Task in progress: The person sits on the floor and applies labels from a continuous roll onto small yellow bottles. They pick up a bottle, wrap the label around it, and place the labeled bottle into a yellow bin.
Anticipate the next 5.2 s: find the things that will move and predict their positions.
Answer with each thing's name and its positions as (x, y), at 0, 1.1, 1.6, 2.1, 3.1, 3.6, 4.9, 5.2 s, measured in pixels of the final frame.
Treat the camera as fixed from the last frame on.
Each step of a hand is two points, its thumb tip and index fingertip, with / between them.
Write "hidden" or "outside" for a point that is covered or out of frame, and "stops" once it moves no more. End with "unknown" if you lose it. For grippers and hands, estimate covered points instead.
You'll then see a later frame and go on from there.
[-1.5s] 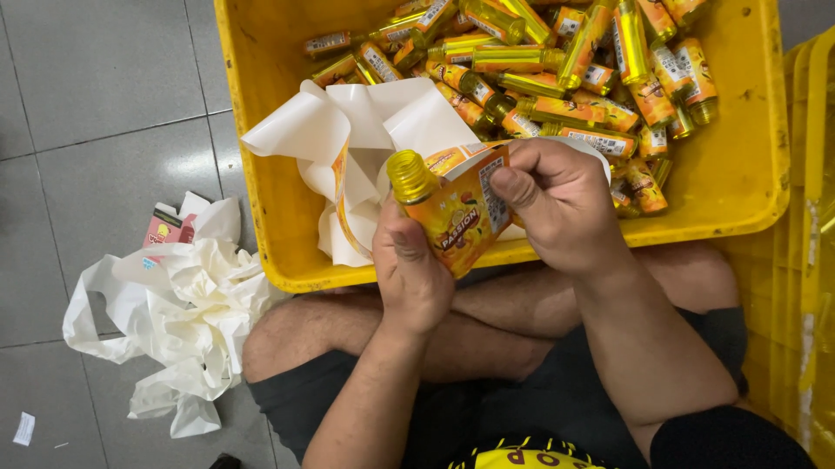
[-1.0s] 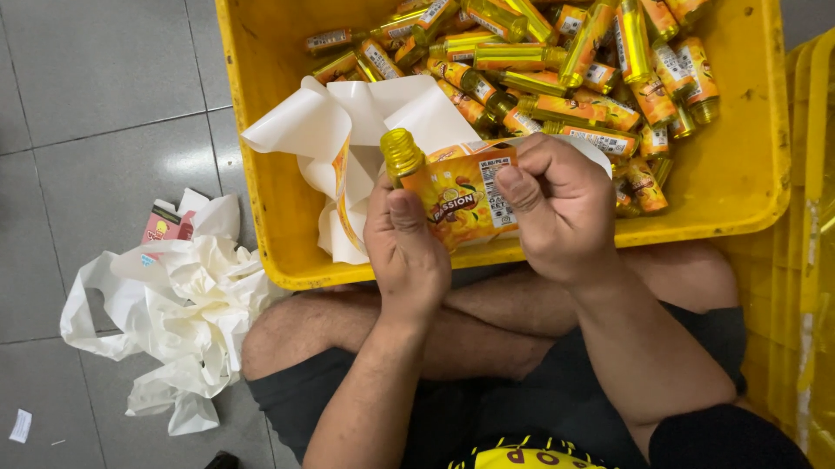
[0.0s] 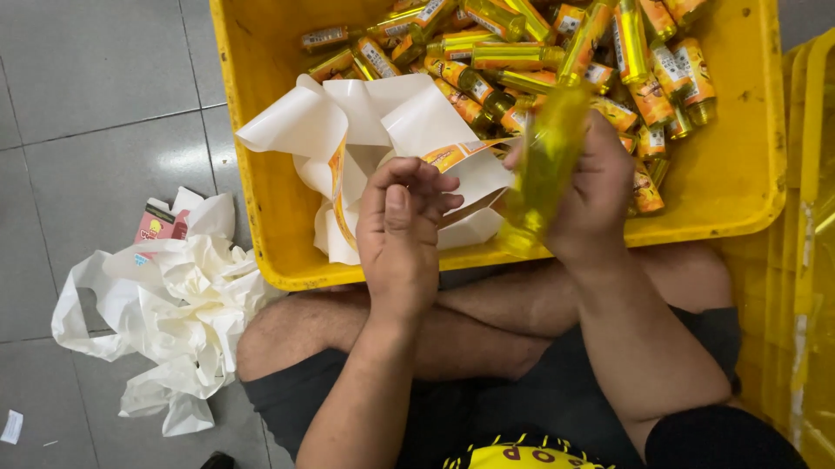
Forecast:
small yellow bottle: (545, 167) (439, 186) (433, 191) (437, 204) (429, 199) (369, 206) (453, 132) (453, 132)
strip of orange labels on white backing: (457, 156) (469, 144) (467, 146) (464, 151) (449, 152) (448, 155) (423, 187) (467, 210)
orange Passion label: hidden (461, 202) (456, 206) (455, 218) (444, 215) (396, 221) (447, 137) (447, 137)
left hand: (396, 189)/(416, 161) (430, 206)/(440, 148) (417, 212)/(437, 157) (424, 220)/(453, 162) (428, 209)/(452, 169) (340, 188)/(367, 196) (343, 241)/(357, 199) (367, 222)/(363, 192)
right hand: (533, 132)/(529, 158) (481, 163)/(490, 189) (474, 164)/(483, 199) (461, 179)/(472, 200) (436, 217)/(464, 177) (414, 236)/(411, 193) (431, 246)/(412, 233) (563, 166)/(550, 174)

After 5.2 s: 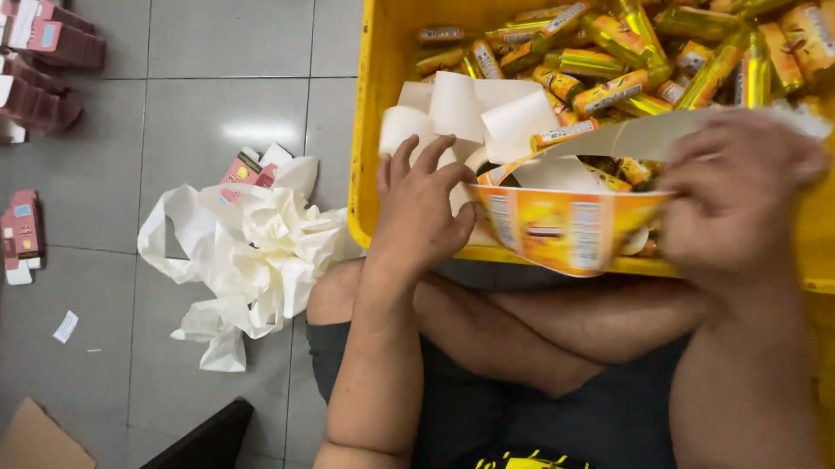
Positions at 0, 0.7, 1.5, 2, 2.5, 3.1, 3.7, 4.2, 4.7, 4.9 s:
small yellow bottle: hidden hidden hidden hidden hidden hidden hidden outside (627, 222) (536, 167)
strip of orange labels on white backing: (548, 224) (583, 140) (580, 138) (588, 138) (556, 150) stops
orange Passion label: hidden hidden (554, 202) (590, 208) (737, 274) outside outside outside outside (724, 204)
left hand: (466, 208)/(468, 181) (514, 213)/(515, 158) (532, 233)/(563, 159) (531, 243)/(553, 154) (734, 357)/(711, 240) outside outside outside (633, 250)/(637, 188) (534, 197)/(525, 121)
right hand: (682, 189)/(667, 194) (509, 241)/(548, 171) (541, 227)/(539, 183) (592, 196)/(577, 199) (755, 318)/(735, 277) outside outside outside outside (739, 216)/(772, 182)

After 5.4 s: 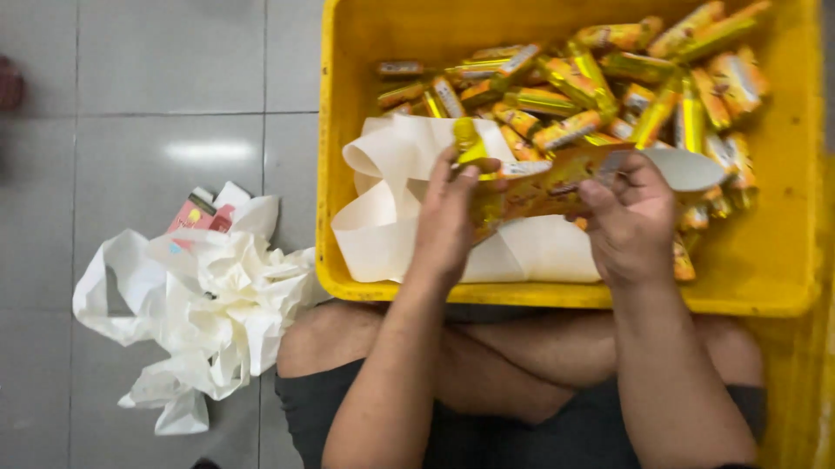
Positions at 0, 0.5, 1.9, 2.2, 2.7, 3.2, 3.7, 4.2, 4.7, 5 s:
small yellow bottle: (475, 169) (487, 176) (507, 187) (511, 187) (515, 190) (519, 193) (529, 197) (525, 199) (531, 209) (539, 213)
orange Passion label: (581, 180) (575, 193) (554, 220) (556, 216) (556, 215) (557, 218) (566, 222) (565, 223) (569, 227) (570, 229)
left hand: (467, 171)/(463, 143) (474, 184)/(475, 145) (494, 191)/(520, 154) (498, 191)/(527, 157) (501, 194)/(524, 157) (513, 195)/(539, 159) (573, 263)/(552, 166) (552, 223)/(549, 173) (537, 220)/(558, 187) (513, 221)/(564, 196)
right hand: (590, 181)/(608, 163) (585, 198)/(601, 169) (559, 215)/(577, 189) (561, 215)/(580, 190) (560, 217)/(581, 191) (562, 222)/(581, 193) (618, 193)/(599, 207) (614, 193)/(596, 206) (612, 184)/(588, 218) (608, 182)/(589, 221)

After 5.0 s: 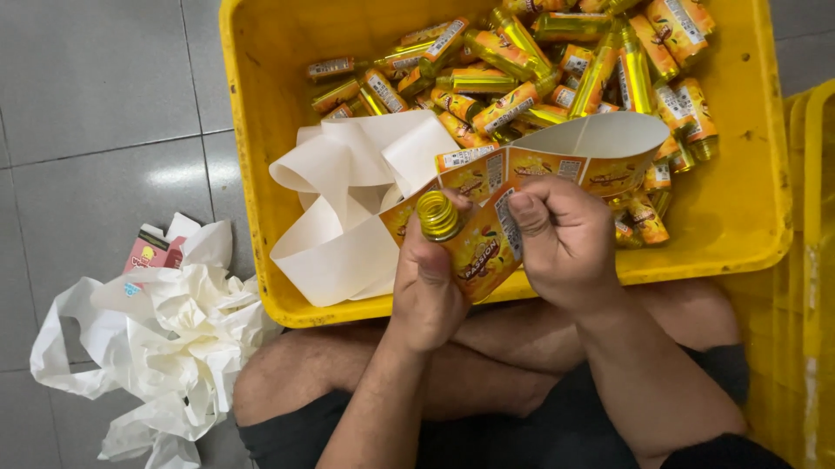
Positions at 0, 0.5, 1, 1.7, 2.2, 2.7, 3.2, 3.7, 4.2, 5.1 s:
small yellow bottle: (445, 237) (451, 239) (447, 244) (455, 244) (473, 238) (471, 234) (427, 229) (414, 245) (418, 245) (401, 239)
orange Passion label: (485, 246) (483, 245) (476, 248) (481, 249) (491, 242) (487, 239) (450, 243) (442, 251) (447, 250) (409, 252)
left hand: (411, 257)/(476, 208) (469, 275)/(466, 206) (451, 289)/(466, 208) (502, 277)/(454, 207) (505, 264)/(474, 202) (479, 256)/(457, 190) (421, 225)/(403, 209) (413, 238)/(386, 240) (423, 245)/(398, 245) (305, 226)/(375, 226)
right hand: (521, 186)/(510, 228) (515, 188)/(511, 233) (500, 193)/(505, 231) (496, 204)/(495, 230) (501, 200)/(496, 224) (483, 221)/(489, 225) (492, 261)/(476, 203) (463, 225)/(458, 227) (455, 214)/(463, 230) (440, 259)/(424, 225)

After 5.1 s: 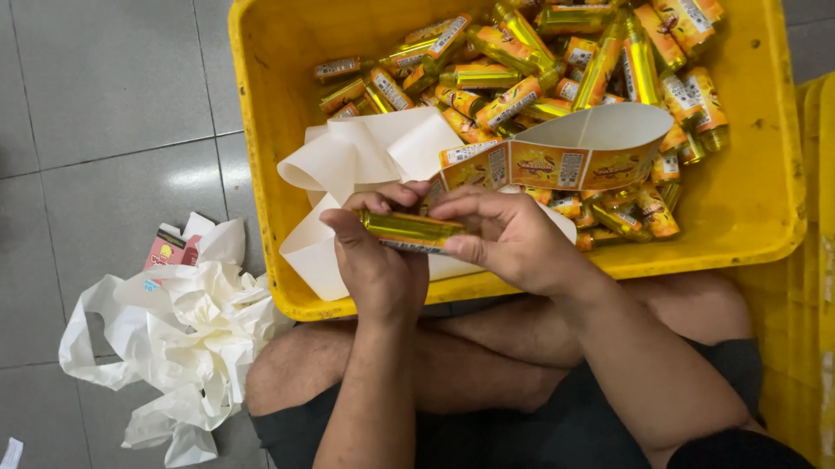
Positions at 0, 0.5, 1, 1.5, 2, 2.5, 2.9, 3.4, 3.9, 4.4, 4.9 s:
small yellow bottle: (407, 231) (519, 137) stops
small yellow bottle: hidden hidden hidden hidden hidden hidden hidden hidden hidden (652, 289) (394, 213)
strip of orange labels on white backing: (509, 164) (509, 164) (476, 155) (450, 135) (480, 280) stops
orange Passion label: (415, 244) (508, 105) hidden hidden hidden hidden hidden hidden hidden hidden hidden
orange Passion label: hidden hidden (437, 217) (491, 175) (688, 377) outside outside outside outside outside (495, 247)
left hand: (314, 218)/(381, 219) (382, 229)/(344, 172) (407, 248)/(420, 222) (373, 235)/(371, 191) outside/(707, 359) outside outside outside/(824, 309) outside (661, 339)/(647, 279) (381, 240)/(361, 187)
right hand: (446, 251)/(431, 218) (498, 165)/(519, 113) (419, 243)/(426, 204) (523, 163)/(510, 165) (655, 410)/(693, 363) outside outside outside outside outside (507, 257)/(532, 238)

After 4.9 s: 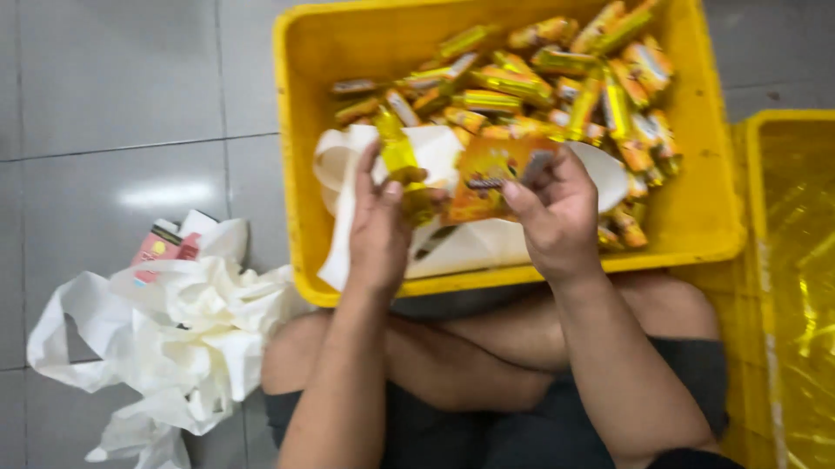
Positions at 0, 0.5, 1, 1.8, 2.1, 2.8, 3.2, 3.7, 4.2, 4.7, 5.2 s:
small yellow bottle: (403, 165) (415, 176) (417, 228) (431, 188) (432, 192) (440, 188) (445, 186) (448, 179) (460, 189) stops
orange Passion label: (498, 179) (506, 176) (522, 181) (508, 197) (482, 219) (499, 199) (504, 193) (517, 195) (504, 203) (503, 205) (498, 211)
left hand: (392, 185)/(373, 144) (416, 183)/(398, 149) (428, 251)/(407, 224) (422, 193)/(416, 155) (427, 202)/(426, 151) (431, 194)/(426, 152) (439, 191)/(431, 152) (438, 181)/(433, 145) (447, 188)/(450, 151) stops
right hand: (509, 185)/(528, 170) (497, 191)/(522, 165) (519, 190)/(539, 174) (510, 204)/(533, 188) (493, 225)/(507, 206) (496, 203)/(497, 181) (507, 191)/(503, 177) (513, 185)/(513, 177) (496, 192)/(502, 184) (499, 195)/(502, 191) (495, 200)/(499, 195)

